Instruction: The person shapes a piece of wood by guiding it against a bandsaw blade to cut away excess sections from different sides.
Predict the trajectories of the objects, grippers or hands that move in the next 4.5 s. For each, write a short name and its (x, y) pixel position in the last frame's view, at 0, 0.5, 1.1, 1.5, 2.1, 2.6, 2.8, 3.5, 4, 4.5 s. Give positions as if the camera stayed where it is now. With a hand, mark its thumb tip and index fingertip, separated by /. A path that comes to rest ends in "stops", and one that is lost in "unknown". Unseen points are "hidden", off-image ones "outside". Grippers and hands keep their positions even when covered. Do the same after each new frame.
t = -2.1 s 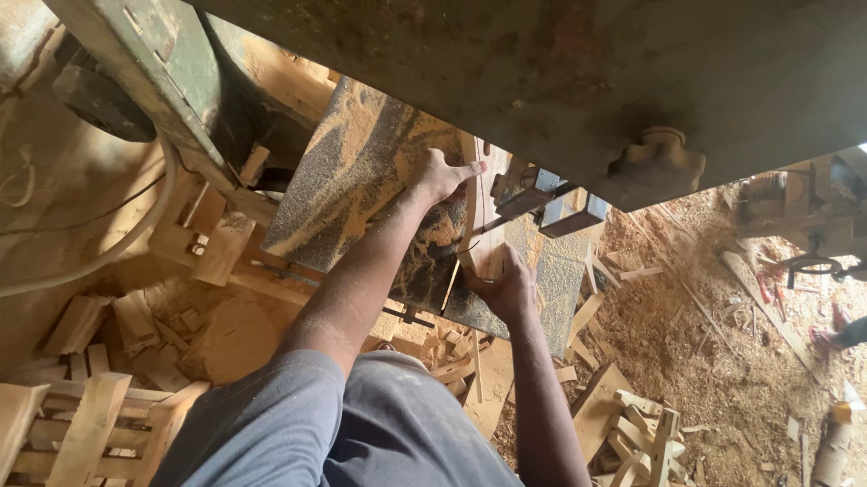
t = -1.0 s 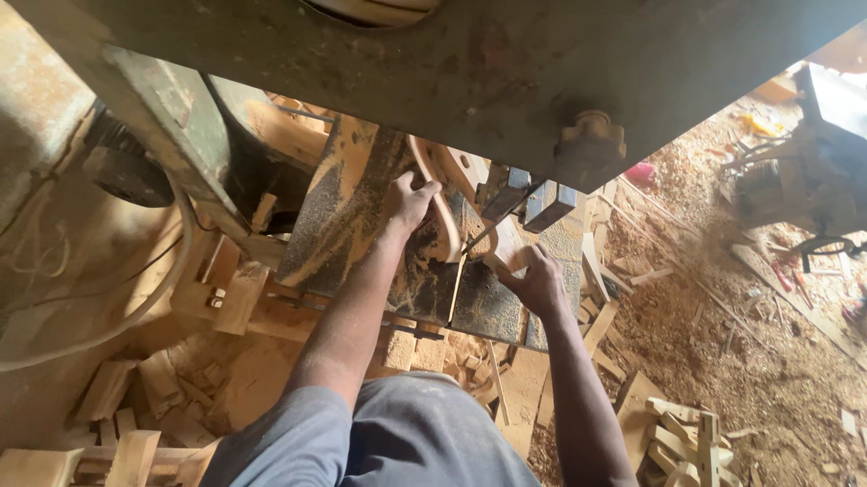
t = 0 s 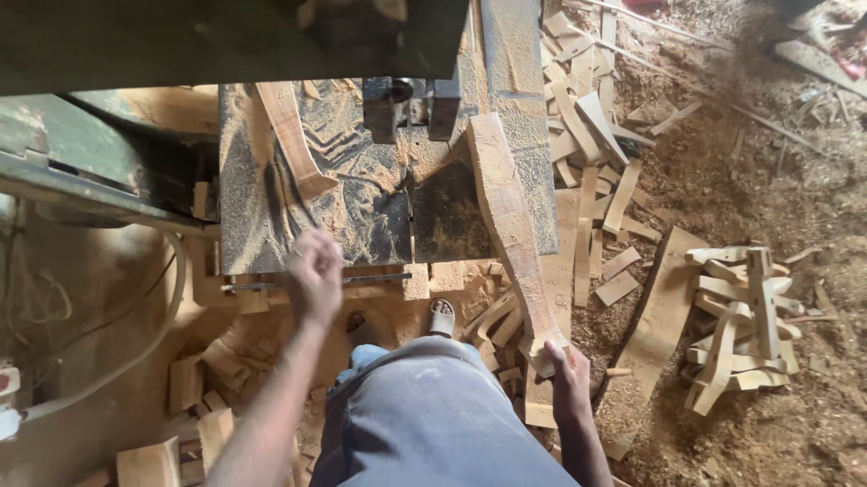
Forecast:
curved wooden furniture leg with mortise slots: (516, 241) (580, 329) (477, 398) (414, 364) (406, 329) (410, 319) (410, 313) (409, 296) (407, 288) (410, 283)
left hand: (332, 243)/(332, 247) (626, 390)/(646, 378) (472, 338)/(488, 340) (409, 310)/(401, 281) (410, 275)/(406, 242) (411, 264)/(405, 233) (412, 259)/(407, 228) (409, 241)/(405, 213) (407, 232)/(403, 205) (410, 226)/(403, 200)
right hand: (552, 343)/(538, 346) (629, 450)/(623, 451) outside/(520, 449) (414, 454)/(435, 410) (389, 412)/(419, 366) (395, 400)/(426, 354) (396, 395)/(427, 348) (394, 375)/(425, 330) (395, 366)/(424, 322) (400, 358)/(419, 320)

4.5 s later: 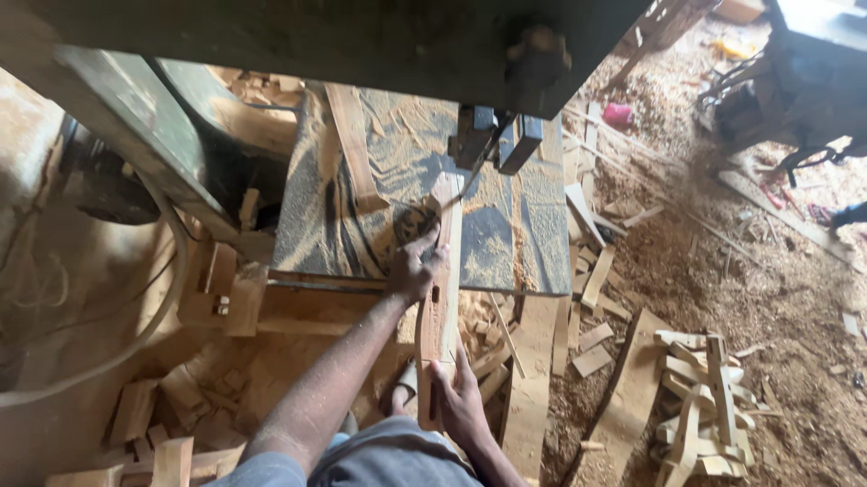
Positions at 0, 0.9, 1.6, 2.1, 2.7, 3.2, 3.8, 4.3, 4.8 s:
curved wooden furniture leg with mortise slots: (442, 298) (471, 382) (486, 342) (484, 331) (483, 325) (482, 315) (488, 312) (484, 315) (477, 308)
left hand: (446, 246)/(435, 228) (463, 337)/(467, 322) (478, 333)/(456, 304) (478, 323)/(457, 294) (476, 312)/(454, 283) (481, 333)/(458, 298) (487, 327)/(463, 291) (481, 333)/(459, 298) (475, 324)/(456, 288)
right hand: (434, 365)/(448, 334) (473, 478)/(508, 432) (510, 423)/(524, 391) (508, 409)/(523, 378) (506, 399)/(523, 373) (504, 386)/(517, 359) (511, 379)/(522, 353) (499, 392)/(516, 360) (492, 387)/(510, 357)

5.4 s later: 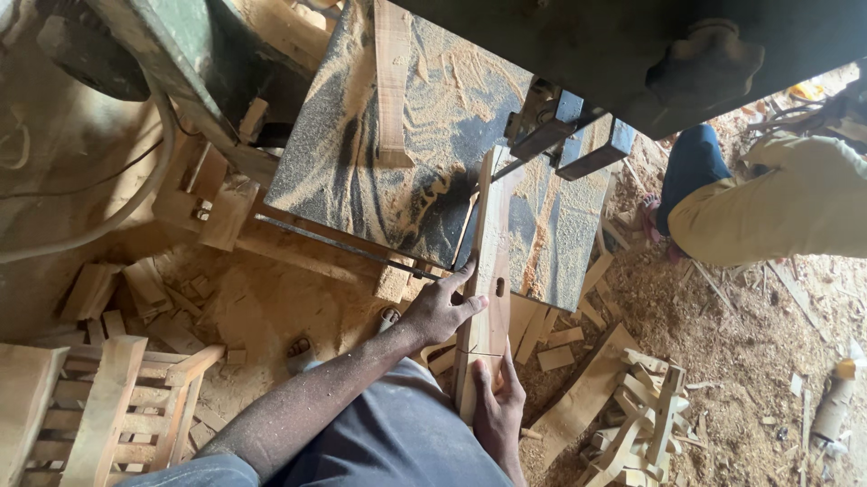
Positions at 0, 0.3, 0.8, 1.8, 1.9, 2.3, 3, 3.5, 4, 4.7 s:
curved wooden furniture leg with mortise slots: (489, 281) (490, 280) (497, 272) (490, 271) (488, 270) (487, 267) (494, 262) (501, 261) (501, 254) (487, 242)
left hand: (485, 301)/(473, 252) (485, 295)/(473, 250) (494, 290)/(479, 249) (485, 285)/(470, 248) (485, 284)/(472, 246) (483, 280)/(471, 241) (477, 312)/(466, 272) (484, 310)/(478, 269) (481, 300)/(470, 254) (460, 296)/(455, 260)
right hand: (479, 364)/(504, 338) (479, 359)/(503, 332) (490, 350)/(511, 325) (477, 344)/(500, 318) (475, 345)/(500, 320) (470, 341)/(498, 315) (470, 337)/(498, 312) (472, 336)/(499, 311) (470, 329)/(502, 303) (461, 311)/(486, 286)

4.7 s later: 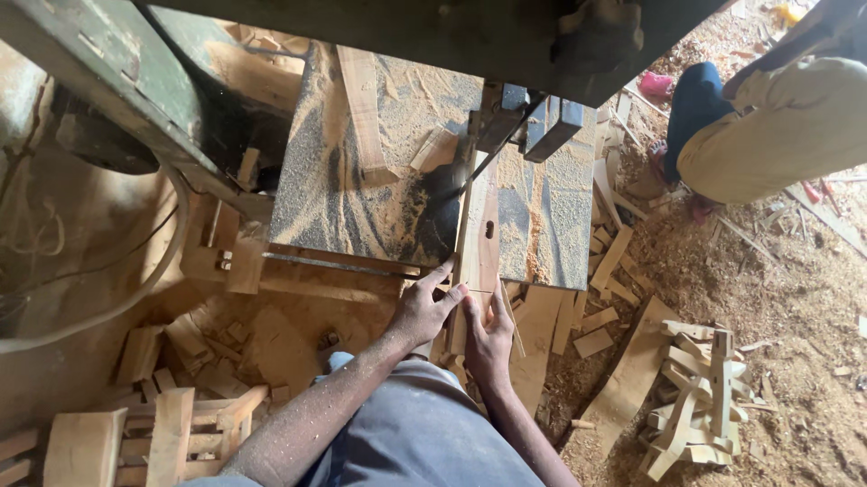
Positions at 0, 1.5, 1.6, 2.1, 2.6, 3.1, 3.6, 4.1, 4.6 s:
curved wooden furniture leg with mortise slots: (480, 230) (474, 214) (475, 212) (472, 207) (471, 202) (472, 205) (470, 197) (475, 188) (474, 186)
right hand: (468, 299)/(489, 272) (444, 326)/(482, 294) (444, 325)/(482, 290) (438, 322)/(483, 282) (442, 312)/(478, 275) (439, 316)/(475, 279) (441, 305)/(469, 276) (455, 297)/(481, 269) (456, 292)/(481, 262)

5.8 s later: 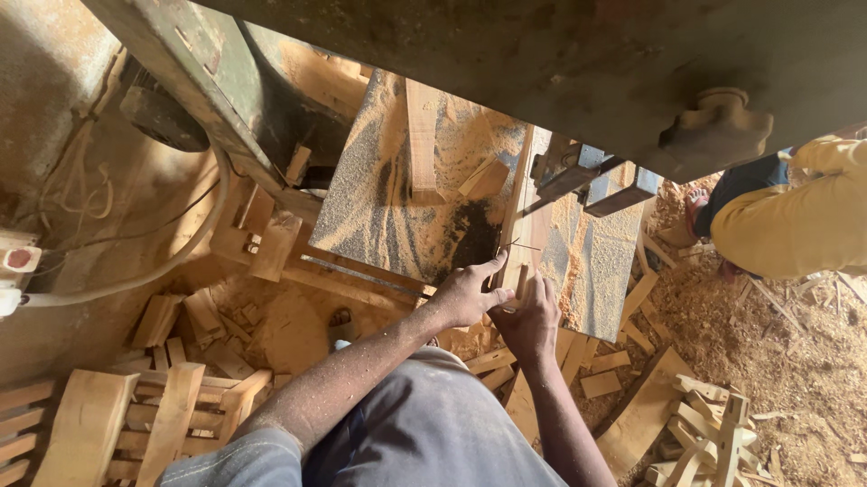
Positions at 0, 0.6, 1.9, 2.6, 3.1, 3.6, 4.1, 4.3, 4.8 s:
curved wooden furniture leg with mortise slots: (532, 206) (529, 197) (535, 250) (444, 431) (424, 368) (440, 361) (473, 321) (482, 307) (488, 302)
left hand: (512, 295)/(502, 252) (515, 282)/(500, 257) (513, 363)/(500, 333) (462, 409)/(458, 402) (430, 353)/(442, 310) (446, 343)/(457, 303) (480, 302)/(485, 267) (487, 288)/(490, 254) (491, 283)/(497, 250)
right hand: (492, 301)/(529, 272) (499, 290)/(531, 264) (503, 364)/(533, 354) outside (365, 442)/(416, 415) (387, 434)/(433, 405) (433, 394)/(470, 367) (447, 380)/(480, 353) (457, 376)/(485, 350)

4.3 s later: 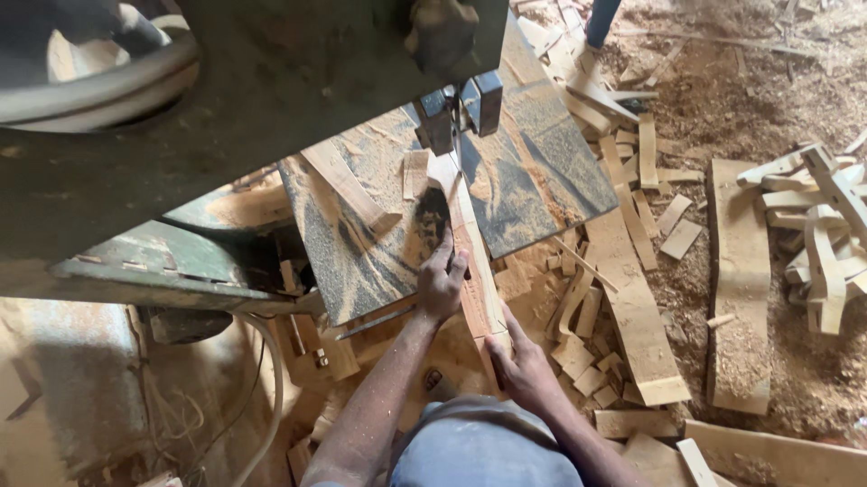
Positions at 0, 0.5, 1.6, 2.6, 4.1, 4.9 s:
curved wooden furniture leg with mortise slots: (471, 266) (475, 260) (471, 258) (470, 239) (463, 220) (464, 215)
left hand: (462, 250)/(448, 225) (462, 245)/(450, 218) (459, 243)/(441, 218) (456, 226)/(433, 198) (449, 208)/(429, 185) (440, 194)/(426, 175)
right hand: (489, 339)/(501, 300) (496, 330)/(507, 294) (500, 326)/(505, 293) (500, 305)/(505, 271) (495, 282)/(500, 249) (494, 265)/(500, 237)

